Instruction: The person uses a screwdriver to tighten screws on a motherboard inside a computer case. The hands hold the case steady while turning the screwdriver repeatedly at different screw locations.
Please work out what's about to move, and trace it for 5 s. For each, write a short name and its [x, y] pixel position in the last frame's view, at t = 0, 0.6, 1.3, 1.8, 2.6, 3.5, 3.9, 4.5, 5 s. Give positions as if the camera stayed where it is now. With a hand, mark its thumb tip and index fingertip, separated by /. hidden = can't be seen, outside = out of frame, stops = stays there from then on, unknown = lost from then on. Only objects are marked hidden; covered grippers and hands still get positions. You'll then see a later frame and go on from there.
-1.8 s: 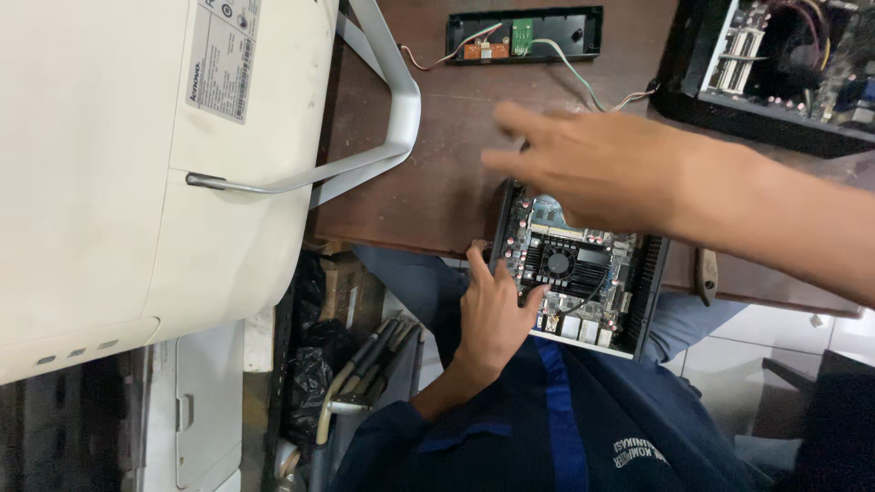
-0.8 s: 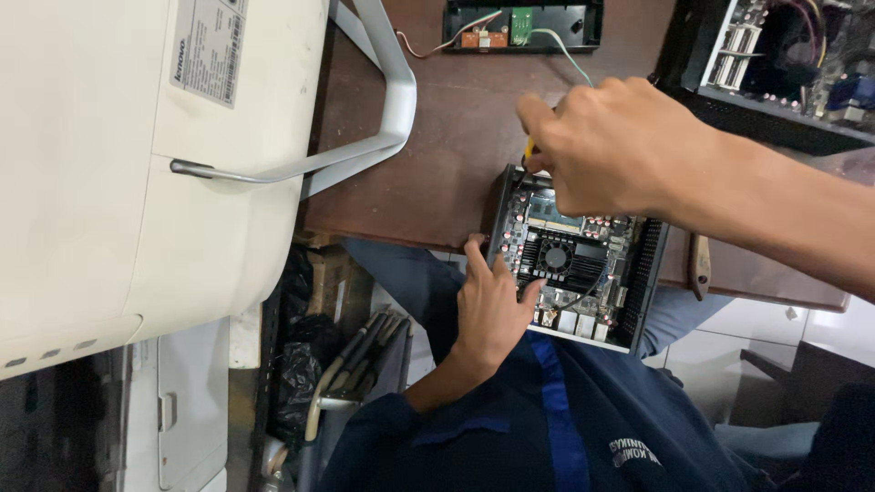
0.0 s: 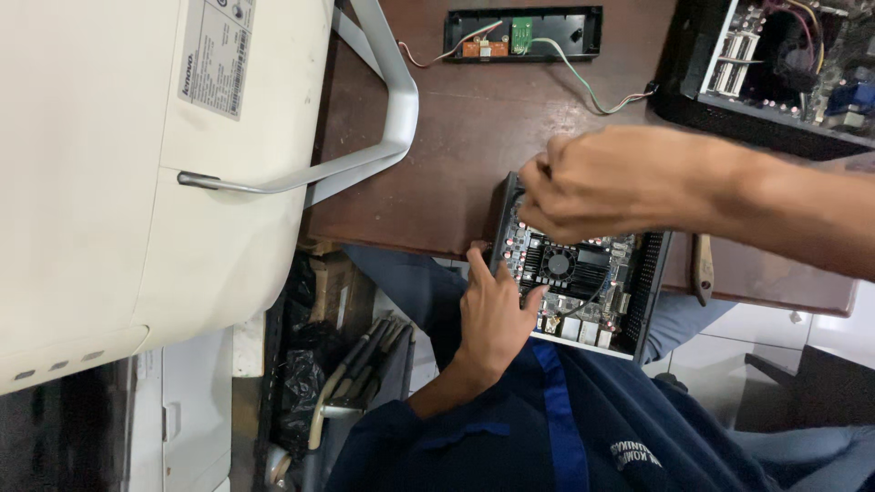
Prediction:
left hand: [543, 286]/[503, 274] [545, 287]/[504, 275] [545, 289]/[504, 269] [545, 292]/[503, 265] [543, 286]/[505, 269] [542, 286]/[502, 266] [549, 284]/[500, 262] [547, 285]/[501, 265] [517, 222]/[533, 185]
right hand: [551, 191]/[568, 190] [566, 151]/[586, 159] [524, 211]/[551, 191] [558, 188]/[560, 204] [571, 187]/[535, 178] [552, 184]/[557, 203] [530, 193]/[544, 209] [527, 213]/[558, 222] [536, 209]/[569, 215]

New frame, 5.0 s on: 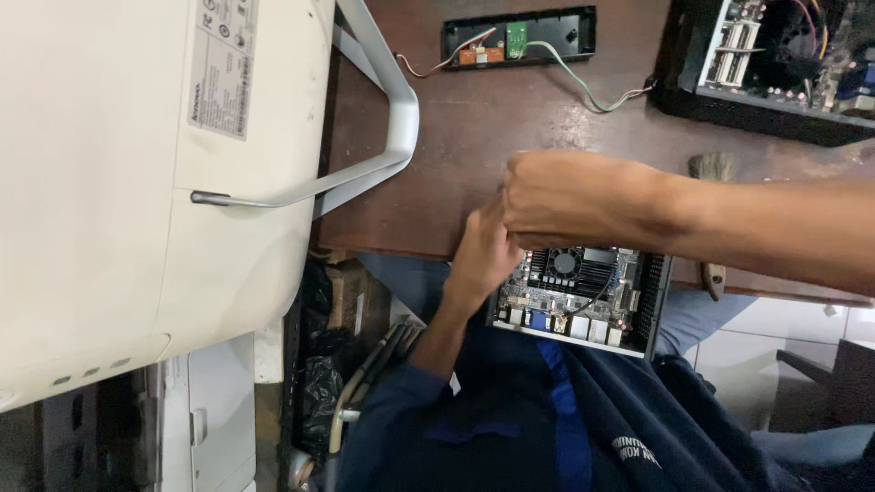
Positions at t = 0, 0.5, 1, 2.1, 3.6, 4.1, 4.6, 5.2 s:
yellow and black screwdriver: hidden [554, 164] [544, 157] [555, 158] [552, 167] [558, 153] [561, 142] [566, 145]
left hand: [520, 225]/[532, 188] [517, 195]/[518, 199] [503, 197]/[514, 202] [514, 193]/[514, 203] [526, 187]/[516, 190] [533, 185]/[513, 198] [543, 185]/[531, 180] [534, 189]/[536, 192]
right hand: [534, 212]/[567, 217] [485, 188]/[491, 161] [493, 154]/[526, 178] [503, 180]/[544, 207] [488, 172]/[544, 206] [504, 156]/[514, 164] [507, 160]/[519, 170] [509, 172]/[559, 191]

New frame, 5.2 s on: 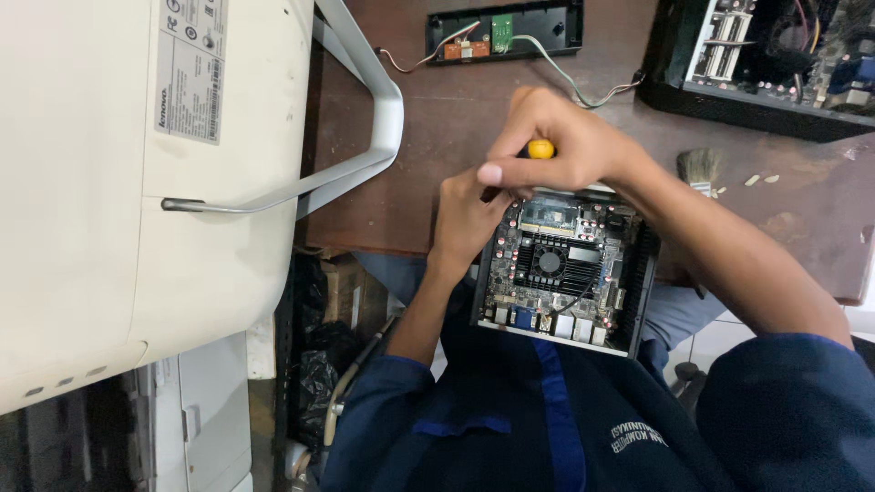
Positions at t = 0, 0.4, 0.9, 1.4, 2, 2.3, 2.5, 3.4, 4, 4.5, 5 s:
yellow and black screwdriver: [537, 150] [535, 138] [543, 137] [536, 156] [524, 158] [524, 173] [526, 169] [533, 161] [532, 160] stops
left hand: [518, 188]/[519, 190] [527, 181]/[515, 171] [530, 184]/[506, 185] [513, 187]/[506, 180] [530, 186]/[522, 188] [523, 188]/[523, 186] [515, 187]/[516, 189] [542, 189]/[511, 194] [535, 189]/[519, 190] [539, 190]/[501, 199] [529, 189]/[524, 183]
right hand: [478, 179]/[533, 196] [486, 157]/[501, 127] [483, 161]/[554, 170] [480, 161]/[522, 195] [535, 164]/[518, 145] [571, 180]/[505, 163] [517, 215]/[504, 162] [564, 164]/[516, 139] [528, 180]/[514, 140] [520, 183]/[508, 136] [521, 187]/[513, 150]

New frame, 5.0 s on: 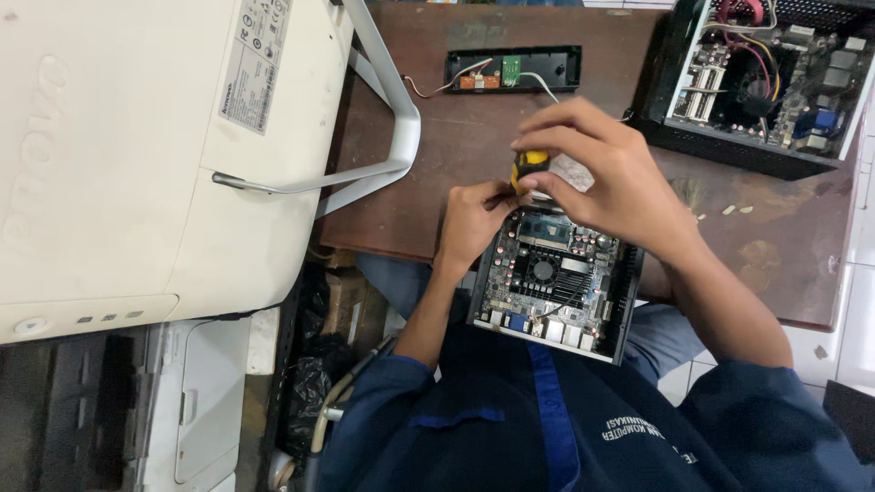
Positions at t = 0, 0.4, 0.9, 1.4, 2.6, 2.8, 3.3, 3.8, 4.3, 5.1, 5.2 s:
right hand: [521, 180]/[516, 147] [564, 180]/[519, 152] [540, 165]/[513, 139] [518, 183]/[526, 125] [526, 197]/[497, 165] [518, 186]/[505, 145] [519, 190]/[499, 148] [539, 185]/[505, 154] [529, 182]/[511, 153] [518, 186]/[508, 153] [519, 181]/[513, 152]

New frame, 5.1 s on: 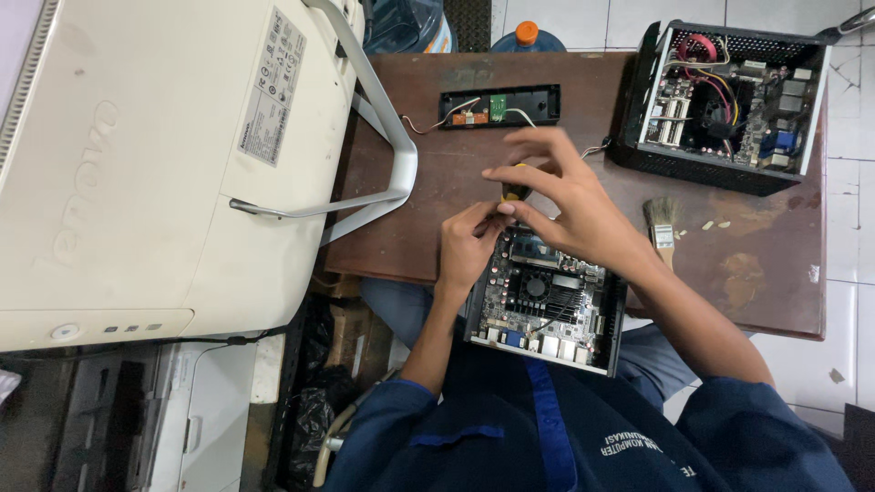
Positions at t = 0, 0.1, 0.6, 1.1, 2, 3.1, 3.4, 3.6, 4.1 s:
right hand: [501, 204]/[490, 175] [501, 200]/[495, 174] [505, 192]/[490, 168] [497, 210]/[483, 175] [495, 217]/[476, 165] [495, 213]/[492, 180] [500, 204]/[486, 173] [506, 198]/[483, 176] [496, 209]/[490, 179]

